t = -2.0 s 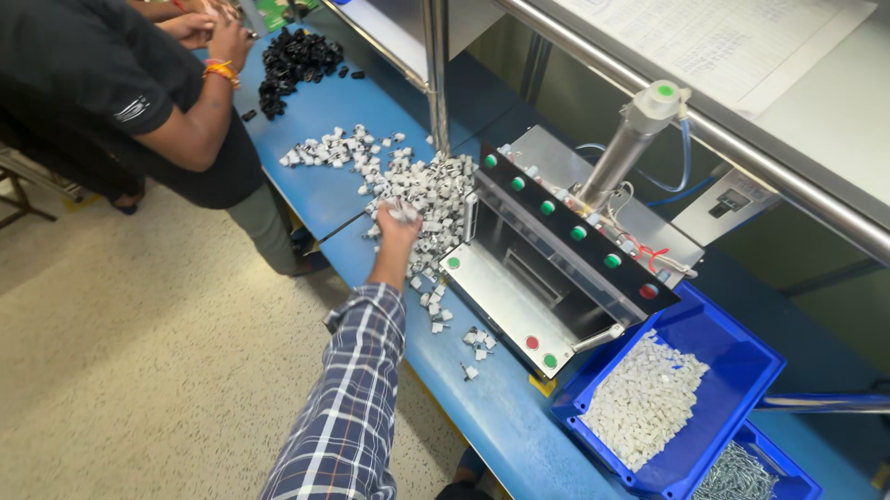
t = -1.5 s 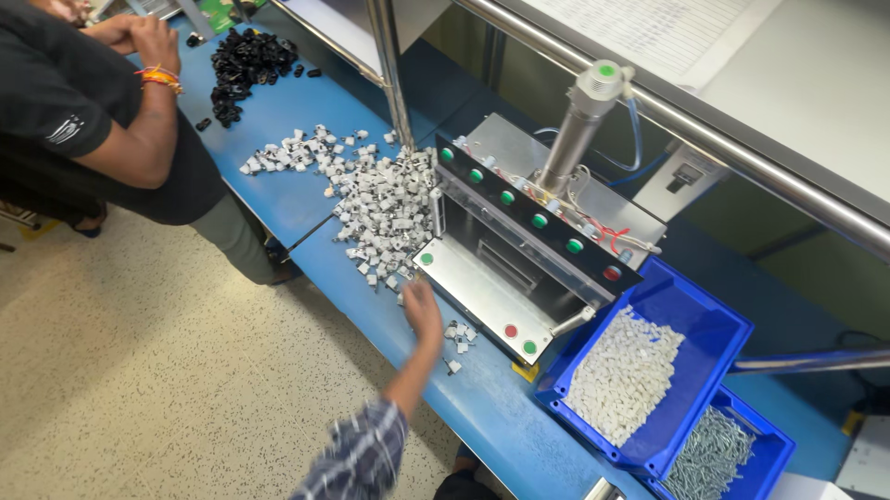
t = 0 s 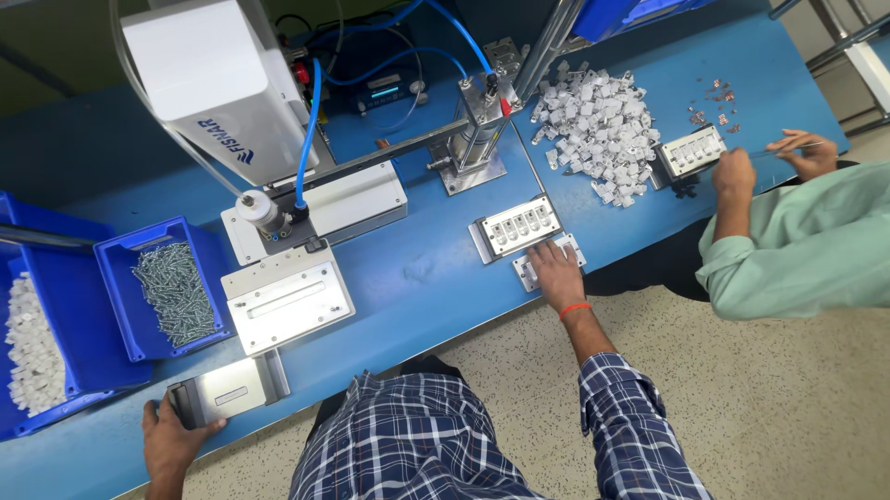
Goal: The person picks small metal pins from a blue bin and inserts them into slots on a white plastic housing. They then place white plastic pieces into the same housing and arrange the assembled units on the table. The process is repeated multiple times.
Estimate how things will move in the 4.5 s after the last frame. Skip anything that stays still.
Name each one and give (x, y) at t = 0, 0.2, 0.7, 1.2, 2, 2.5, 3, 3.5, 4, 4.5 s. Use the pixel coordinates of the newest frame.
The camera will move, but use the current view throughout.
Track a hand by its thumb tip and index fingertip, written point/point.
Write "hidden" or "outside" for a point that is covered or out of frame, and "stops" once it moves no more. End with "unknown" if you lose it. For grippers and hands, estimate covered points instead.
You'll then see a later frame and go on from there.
five-slot fixture plate with white housings: (521, 225) (521, 225) (532, 245) (311, 312) (270, 315) (278, 303) stops
left hand: (229, 419)/(159, 386) (227, 410)/(158, 376) (223, 406)/(166, 368) (218, 429)/(157, 393) (218, 428)/(157, 390) (225, 423)/(166, 386) (215, 429)/(163, 389) (223, 431)/(167, 390) (229, 413)/(173, 381) (235, 412)/(188, 388)
right hand: (544, 270)/(530, 246) (549, 277)/(531, 246) (542, 258)/(524, 224) (329, 336)/(304, 287) (287, 342)/(261, 284) (365, 157)/(366, 137) (357, 164)/(350, 138) (382, 301)/(385, 306) (319, 318)/(325, 315) (267, 334)/(280, 323)

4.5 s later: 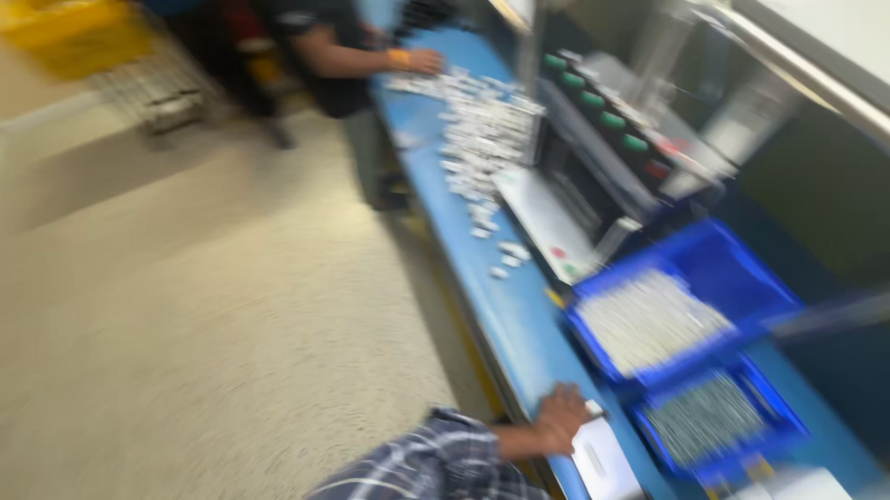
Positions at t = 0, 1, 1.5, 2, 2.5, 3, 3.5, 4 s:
handful of small metal pins: hidden hidden hidden (708, 415) (711, 413) (711, 415) (724, 408) (715, 419)
left hand: (575, 456)/(589, 404) (705, 421)/(736, 423) (703, 423)/(728, 425) (721, 416)/(719, 410) (729, 396)/(733, 405) (725, 404)/(736, 412) (736, 421)/(732, 412) (729, 430)/(722, 422)
right hand: (660, 487)/(669, 494) outside outside stops

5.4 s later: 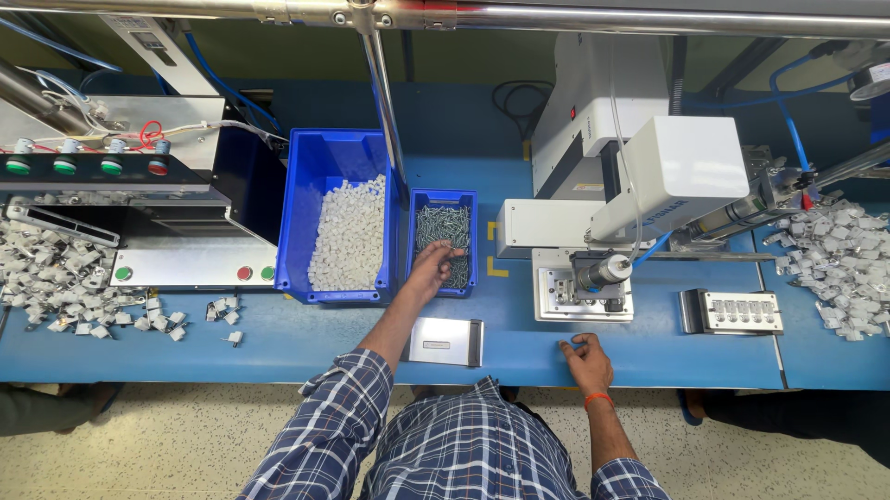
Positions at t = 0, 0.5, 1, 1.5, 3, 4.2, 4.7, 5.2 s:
handful of small metal pins: (445, 260) (445, 274) (446, 301) (455, 312) (451, 343) (556, 353) (558, 339) (561, 332)
left hand: (448, 247)/(450, 244) (458, 269)/(457, 270) (444, 280)/(448, 283) (452, 293)/(462, 291) (457, 349)/(465, 345) (556, 356)/(561, 366) (561, 338)/(570, 334) (562, 328)/(566, 335)
right hand: (561, 345)/(575, 343) (553, 357)/(569, 348) (516, 354)/(518, 344) (457, 329)/(469, 320) (457, 345)/(452, 329) (564, 341)/(557, 340) (606, 312)/(597, 309) (580, 332)/(575, 329)

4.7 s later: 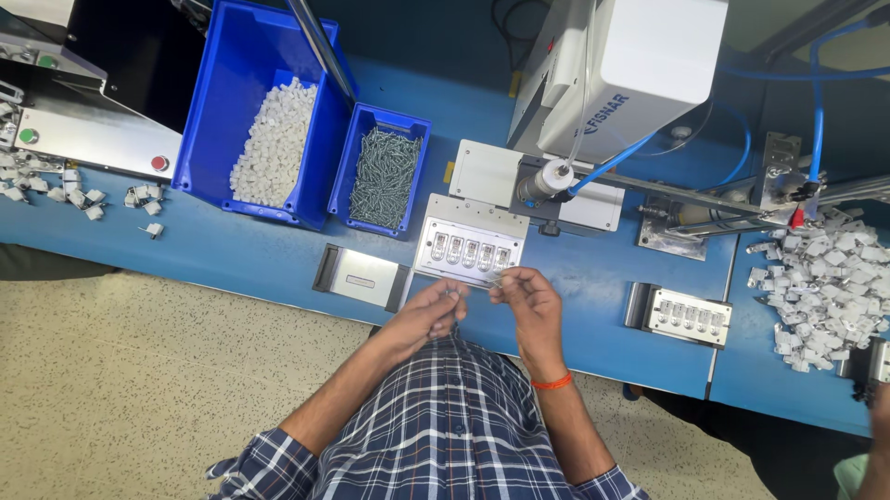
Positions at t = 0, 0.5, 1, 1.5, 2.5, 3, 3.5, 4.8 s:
handful of small metal pins: (453, 296) (452, 291) (432, 289) (412, 286) (407, 289) stops
left hand: (456, 296)/(469, 293) (452, 288)/(458, 294) (434, 281)/(434, 299) (417, 279)/(419, 296) (413, 280)/(427, 282) (402, 289)/(414, 282) (416, 289)/(429, 294) (407, 296)/(419, 263)
right hand: (506, 281)/(500, 275) (471, 295)/(469, 290) (505, 263)/(510, 257) (499, 260)/(506, 248) (488, 265)/(493, 257) (481, 254)/(487, 246) (412, 299)/(411, 281) (414, 291)/(423, 278)

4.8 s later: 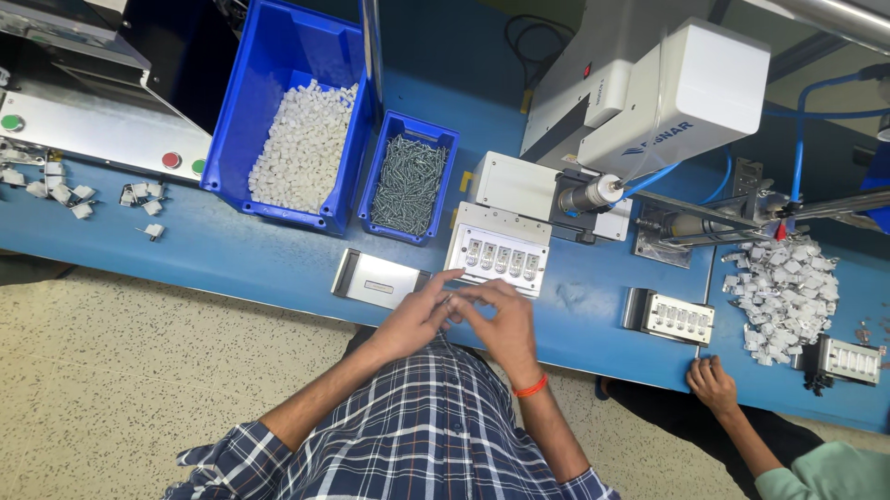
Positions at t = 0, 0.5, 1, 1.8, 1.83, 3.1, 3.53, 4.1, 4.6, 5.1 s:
five-slot fixture plate with white housings: (502, 260) (502, 260) (502, 260) (502, 260) (502, 260) (483, 261) (361, 290) (363, 277) (369, 282) (369, 282)
handful of small metal pins: (448, 296) (449, 296) (420, 295) (445, 297) (445, 293) hidden hidden hidden hidden hidden
left hand: (449, 304)/(459, 272) (453, 306)/(455, 280) (432, 289)/(440, 278) (445, 302)/(455, 269) (445, 302)/(455, 267) (376, 293)/(381, 275) (264, 232)/(264, 228) (323, 203)/(320, 172) (298, 150)/(304, 145) (281, 144)/(291, 142)
right hand: (460, 299)/(467, 285) (468, 300)/(467, 294) (491, 257)/(495, 249) (452, 302)/(454, 288) (454, 299)/(455, 286) (480, 288)/(484, 234) (360, 318)/(358, 269) (352, 304)/(358, 255) (384, 318)/(393, 301) (396, 315)/(400, 298)

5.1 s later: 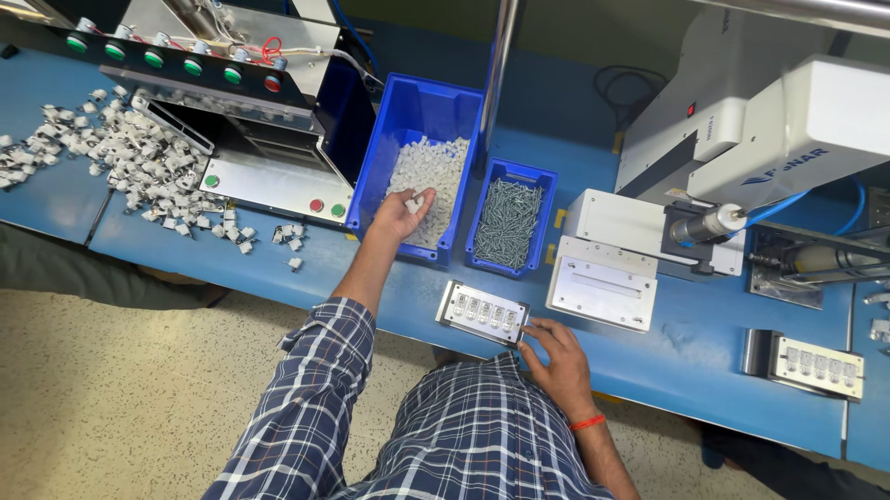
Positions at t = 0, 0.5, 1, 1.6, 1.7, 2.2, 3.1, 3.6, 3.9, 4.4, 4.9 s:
handful of small white plastic pieces: (413, 204) (408, 204) (424, 273) (471, 339) (462, 336) (446, 337) (443, 340) (450, 343) (456, 343) (459, 336) (443, 337)
left hand: (410, 191)/(416, 189) (401, 188)/(414, 185) (424, 240)/(437, 253) (485, 311)/(492, 334) (477, 308)/(488, 331) (456, 318)/(470, 319) (459, 317)/(471, 316) (470, 321)/(480, 323) (476, 322)/(482, 324) (469, 319)/(483, 323) (454, 314)/(466, 318)
right hand: (520, 346)/(524, 330) (538, 355)/(539, 340) (528, 337)/(528, 324) (495, 333)/(499, 320) (508, 331)/(511, 320) (522, 330)/(522, 321) (520, 325)/(535, 320) (515, 325)/(531, 318) (479, 331)/(485, 315) (510, 321)/(511, 316) (507, 323)/(510, 319)

